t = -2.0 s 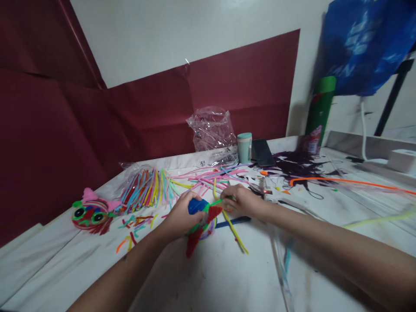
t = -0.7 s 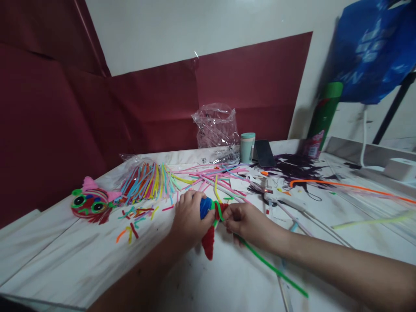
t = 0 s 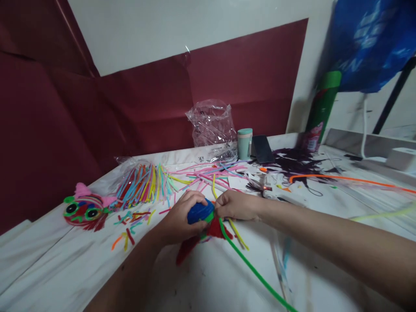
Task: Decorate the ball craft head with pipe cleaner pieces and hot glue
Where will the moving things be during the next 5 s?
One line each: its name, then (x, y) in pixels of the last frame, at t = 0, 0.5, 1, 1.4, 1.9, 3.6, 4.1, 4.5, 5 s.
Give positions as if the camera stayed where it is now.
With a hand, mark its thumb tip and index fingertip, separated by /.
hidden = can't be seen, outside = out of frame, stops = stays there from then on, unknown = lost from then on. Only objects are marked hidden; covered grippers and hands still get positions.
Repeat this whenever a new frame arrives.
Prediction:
multicolored ball craft head: (203, 220) (199, 217) (197, 221) (198, 220) (197, 221) (192, 215) (194, 211) (196, 208) (198, 204)
green pipe cleaner: (250, 265) (246, 273) (273, 217) (259, 207) (218, 217) (199, 184) (198, 180) (198, 177) (198, 173)
white hot glue gun: (264, 185) (264, 185) (264, 185) (264, 185) (264, 185) (264, 185) (264, 185) (274, 187) (285, 166)
left hand: (205, 223)/(207, 207) (203, 230)/(204, 204) (200, 226)/(202, 208) (204, 225)/(203, 205) (203, 226)/(203, 208) (191, 202)/(194, 193) unknown
right hand: (218, 217)/(221, 219) (215, 221)/(220, 226) (217, 223)/(219, 227) (212, 222)/(214, 227) (212, 222)/(212, 229) (232, 179)/(230, 181) (302, 183)/(297, 187) (285, 198)/(279, 192) (286, 180)/(283, 178)

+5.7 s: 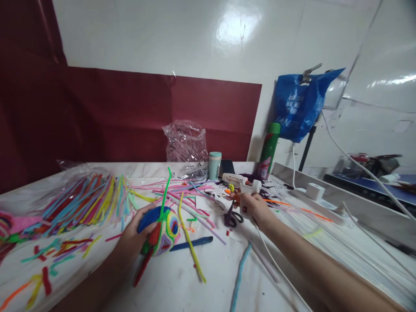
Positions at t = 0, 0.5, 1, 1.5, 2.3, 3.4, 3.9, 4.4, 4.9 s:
multicolored ball craft head: (160, 230) (159, 230) (165, 231) (166, 233) (166, 232) (166, 231) (167, 233) stops
green pipe cleaner: (165, 192) (165, 191) (171, 191) (176, 194) (180, 194) (180, 192) (179, 192) (171, 194) (173, 196)
white hot glue gun: (242, 184) (246, 190) (240, 199) (213, 246) (209, 253) (211, 251) (219, 238) (231, 221) (242, 204)
left hand: (160, 217)/(156, 207) (159, 218)/(156, 207) (162, 225)/(158, 209) (167, 231)/(161, 212) (169, 234)/(164, 212) (170, 233)/(164, 212) (168, 231)/(163, 212) (163, 230)/(163, 211) (166, 234)/(167, 215)
right hand: (238, 195)/(236, 199) (238, 199)/(237, 196) (232, 206)/(228, 209) (211, 262)/(207, 266) (208, 266)/(216, 277) (209, 264)/(218, 276) (213, 252)/(210, 259) unknown

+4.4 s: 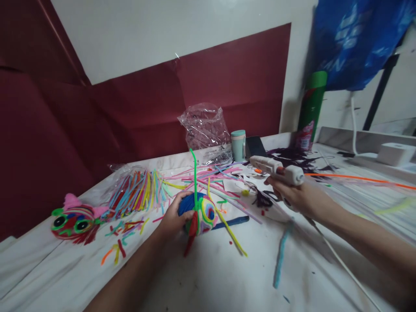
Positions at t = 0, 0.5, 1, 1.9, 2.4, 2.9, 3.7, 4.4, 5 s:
multicolored ball craft head: (198, 213) (199, 216) (199, 219) (197, 219) (197, 219) (196, 218) (197, 220) stops
green pipe cleaner: (196, 179) (198, 180) (198, 188) (195, 189) (193, 189) (189, 184) (193, 188) (193, 174) (173, 186)
white hot glue gun: (260, 197) (268, 180) (264, 184) (268, 180) (269, 180) (270, 181) (256, 192) (245, 214) (243, 224)
left hand: (195, 211)/(191, 195) (198, 215)/(195, 198) (199, 214)/(195, 200) (195, 204)/(193, 199) (187, 199)/(192, 199) (185, 200)/(190, 198) (195, 205)/(194, 196) (198, 210)/(198, 208) (197, 214)/(203, 206)

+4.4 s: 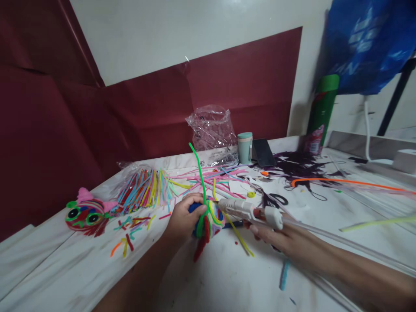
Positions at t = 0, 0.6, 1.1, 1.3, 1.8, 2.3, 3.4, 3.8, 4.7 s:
green pipe cleaner: (201, 173) (182, 184) (183, 185) (183, 185) (183, 185) (184, 184) hidden hidden hidden
white hot glue gun: (252, 213) (251, 223) (251, 226) (251, 226) (251, 230) (252, 231) (255, 219) (257, 218) (260, 209)
right hand: (250, 225)/(238, 218) (251, 235)/(249, 239) (251, 238)/(263, 249) (251, 238)/(264, 249) (251, 240)/(265, 252) (252, 240)/(263, 250) (255, 228)/(263, 239) (256, 228)/(260, 238) (257, 220)/(255, 224)

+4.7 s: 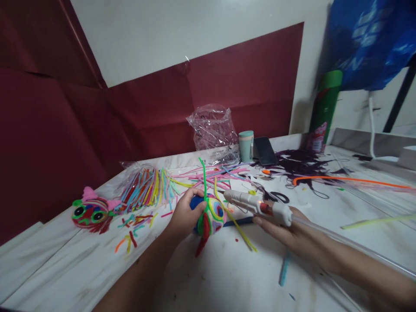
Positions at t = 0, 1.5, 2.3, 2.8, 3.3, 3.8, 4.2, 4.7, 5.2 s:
green pipe cleaner: hidden hidden (205, 183) (224, 169) (255, 259) (248, 267) (249, 254) (233, 216) (273, 241)
white hot glue gun: (259, 206) (271, 185) (260, 194) stops
left hand: (205, 204)/(203, 198) (199, 204)/(199, 194) (207, 218)/(208, 202) stops
right hand: (256, 217)/(254, 221) (281, 195)/(279, 193) (237, 190)/(237, 197) (210, 206)/(217, 208) (233, 247)/(222, 248) (228, 249)/(216, 253) (216, 217)/(215, 219) (217, 217)/(217, 219) (219, 221)/(213, 220)

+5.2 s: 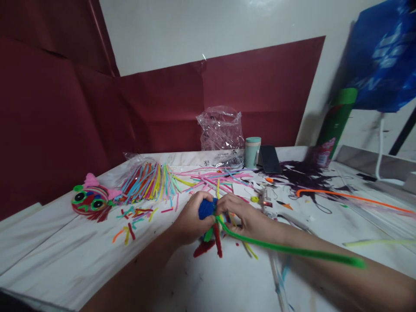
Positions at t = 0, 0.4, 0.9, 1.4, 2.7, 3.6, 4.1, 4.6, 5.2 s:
green pipe cleaner: (280, 249) (225, 183) (226, 176) (231, 175) (229, 177) (229, 177) (253, 225) (259, 252) (256, 203)
left hand: (211, 218)/(213, 203) (212, 221)/(215, 205) (211, 220)/(216, 205) (213, 219)/(216, 206) (212, 203)/(210, 207) (212, 217)/(213, 204) (209, 214)/(212, 202) (208, 201)/(209, 201) (210, 212)/(208, 194)
right hand: (224, 223)/(218, 220) (217, 215)/(222, 216) (211, 214)/(222, 215) (212, 212)/(223, 216) (215, 210)/(226, 213) (217, 206)/(228, 214) (219, 223)/(218, 229) (224, 218)/(219, 217) (225, 200)/(226, 200)

